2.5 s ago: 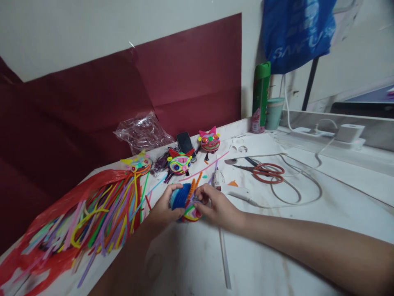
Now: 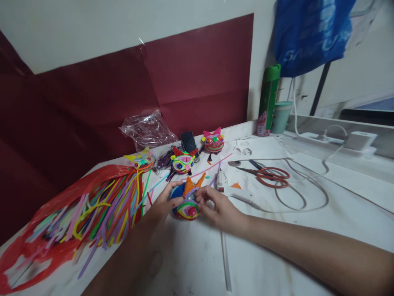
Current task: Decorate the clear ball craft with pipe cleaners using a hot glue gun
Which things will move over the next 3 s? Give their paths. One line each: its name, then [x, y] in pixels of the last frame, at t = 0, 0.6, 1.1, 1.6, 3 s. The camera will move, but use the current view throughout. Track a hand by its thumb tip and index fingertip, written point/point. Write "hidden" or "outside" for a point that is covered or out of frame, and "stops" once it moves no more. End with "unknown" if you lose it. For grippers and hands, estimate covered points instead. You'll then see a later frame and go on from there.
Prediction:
clear ball craft with blue pipe cleaners and orange ears: [187, 202] [186, 202] [185, 192] [186, 191] [179, 187]
left hand: [183, 199]/[182, 185] [178, 192]/[180, 184] [161, 184]/[164, 187] [150, 184]/[150, 190] [174, 189]/[170, 178]
right hand: [199, 207]/[197, 200] [199, 208]/[196, 202] [199, 205]/[196, 199] [202, 202]/[198, 199] [207, 175]/[216, 187]

